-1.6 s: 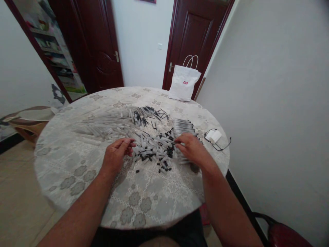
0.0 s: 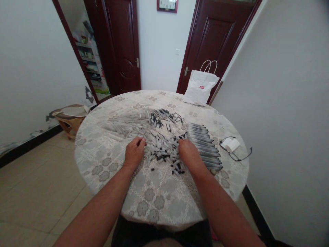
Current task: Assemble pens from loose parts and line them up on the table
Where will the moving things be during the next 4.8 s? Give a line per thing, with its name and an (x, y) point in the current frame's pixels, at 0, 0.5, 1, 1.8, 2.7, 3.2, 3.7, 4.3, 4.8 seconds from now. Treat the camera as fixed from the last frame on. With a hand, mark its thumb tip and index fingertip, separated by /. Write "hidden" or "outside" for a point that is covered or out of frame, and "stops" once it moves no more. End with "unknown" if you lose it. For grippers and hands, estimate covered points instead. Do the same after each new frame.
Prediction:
translucent pen barrel: hidden hidden hidden (142, 139) (140, 141) (138, 139) (140, 139) (147, 143) (149, 142)
thin black ink refill: hidden hidden hidden (172, 144) (165, 138) (161, 142) (160, 142) (155, 145) hidden
left hand: (144, 140)/(146, 143) (145, 140)/(147, 143) (153, 143)/(154, 144) (145, 137)/(147, 140) (140, 135)/(144, 139) (132, 133)/(135, 137) (136, 133)/(139, 137) (145, 136)/(145, 139) (145, 138)/(148, 140)
right hand: (182, 146)/(180, 146) (181, 147)/(180, 146) (165, 149)/(161, 145) (175, 152)/(175, 149) (173, 145)/(173, 146) (172, 148)/(171, 148) (172, 147)/(171, 148) (167, 149)/(163, 148) (168, 160)/(167, 160)

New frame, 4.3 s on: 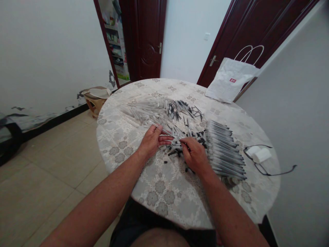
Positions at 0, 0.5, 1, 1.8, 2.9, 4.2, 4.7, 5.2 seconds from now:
translucent pen barrel: (164, 134) (166, 133) (165, 131) (168, 135) (169, 137) (170, 136) stops
left hand: (163, 126)/(162, 130) (163, 128)/(165, 131) (161, 127)/(163, 130) (168, 131)/(167, 133) (169, 133)/(168, 134) (172, 136)/(170, 137) (173, 136)/(171, 137) (174, 138)/(172, 138)
right hand: (184, 144)/(180, 143) (185, 157)/(183, 156) (187, 168)/(185, 170) (185, 144)/(184, 142) (181, 144)/(181, 142) (186, 145)/(185, 142) (187, 145)/(184, 147) (185, 147)/(183, 147)

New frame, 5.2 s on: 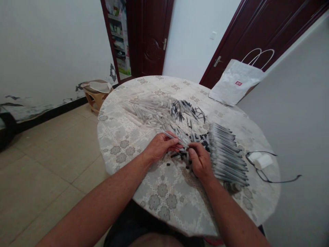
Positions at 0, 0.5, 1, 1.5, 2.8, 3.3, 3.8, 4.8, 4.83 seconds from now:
translucent pen barrel: (177, 139) (177, 141) (176, 140) (181, 142) (188, 140) (187, 141) (181, 148) stops
left hand: (180, 141)/(177, 140) (180, 142)/(178, 141) (179, 141)/(178, 141) (175, 136)/(173, 136) (174, 142)/(170, 144) (166, 160)/(167, 158) (163, 149)/(163, 148) stops
right hand: (190, 150)/(188, 150) (191, 150)/(188, 156) (191, 150)/(189, 154) (195, 149)/(195, 158) (198, 146)/(192, 143) stops

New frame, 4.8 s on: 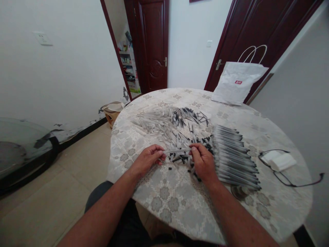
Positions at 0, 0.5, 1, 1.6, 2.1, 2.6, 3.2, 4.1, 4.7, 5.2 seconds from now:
translucent pen barrel: (178, 151) (185, 145) (183, 145) (180, 146) (178, 143) (175, 145) (172, 145) (190, 146) (227, 145) hidden
translucent pen cap: (166, 152) (173, 145) (170, 144) hidden hidden hidden hidden hidden hidden hidden
left hand: (164, 152)/(164, 151) (171, 145)/(171, 144) (167, 142)/(166, 142) (162, 137)/(160, 137) (164, 139)/(162, 139) (163, 139)/(162, 139) (161, 137)/(164, 137) (175, 146)/(176, 146) (167, 141)/(167, 141) (165, 142)/(167, 142)
right hand: (194, 148)/(190, 148) (200, 144)/(197, 143) (199, 146)/(198, 144) (190, 149)/(190, 147) (190, 148)/(190, 146) (186, 151)/(186, 148) (181, 153)/(179, 149) (201, 150)/(199, 149) (234, 150)/(230, 148) (197, 153)/(197, 153)

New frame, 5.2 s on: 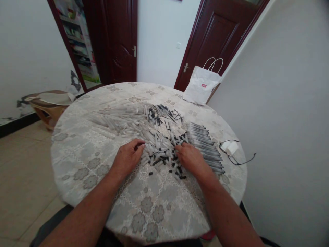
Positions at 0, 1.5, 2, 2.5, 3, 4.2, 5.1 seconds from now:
translucent pen barrel: hidden (136, 143) (134, 141) (141, 145) (149, 152) (135, 140) (146, 141)
left hand: (145, 146)/(146, 145) (142, 140)/(138, 141) (136, 137)/(135, 140) (144, 142)/(143, 143) (151, 151)/(149, 151) (133, 138)/(133, 141) (146, 136)/(145, 140)
right hand: (177, 152)/(177, 152) (176, 148)/(179, 150) (164, 156)/(164, 156) (163, 156)/(162, 156) (158, 158)/(162, 159) (155, 161)/(155, 158) (162, 145)/(161, 142)

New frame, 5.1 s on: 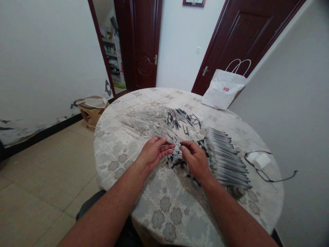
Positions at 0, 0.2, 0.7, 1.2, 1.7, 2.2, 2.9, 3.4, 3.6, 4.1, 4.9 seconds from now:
translucent pen barrel: (167, 142) (171, 145) (168, 145) (167, 144) (166, 145) (168, 145) (168, 146) (168, 145) (177, 138) (179, 136) (166, 145)
left hand: (167, 138)/(166, 141) (170, 141)/(167, 143) (168, 142)/(167, 143) (171, 144)/(169, 144) (170, 145)/(168, 144) (172, 146)/(170, 145) (171, 145)/(170, 145) (174, 149)/(173, 149) (172, 162)/(176, 159) (173, 162)/(176, 162) (151, 134)/(150, 135)
right hand: (182, 148)/(181, 145) (182, 147)/(181, 145) (178, 149)/(178, 147) (178, 150)/(177, 148) (180, 149)/(178, 149) (182, 149)/(179, 154) (179, 152)/(178, 150) (179, 152)/(176, 149) (187, 146)/(184, 143) (188, 145)/(185, 143) (178, 153)/(176, 151)

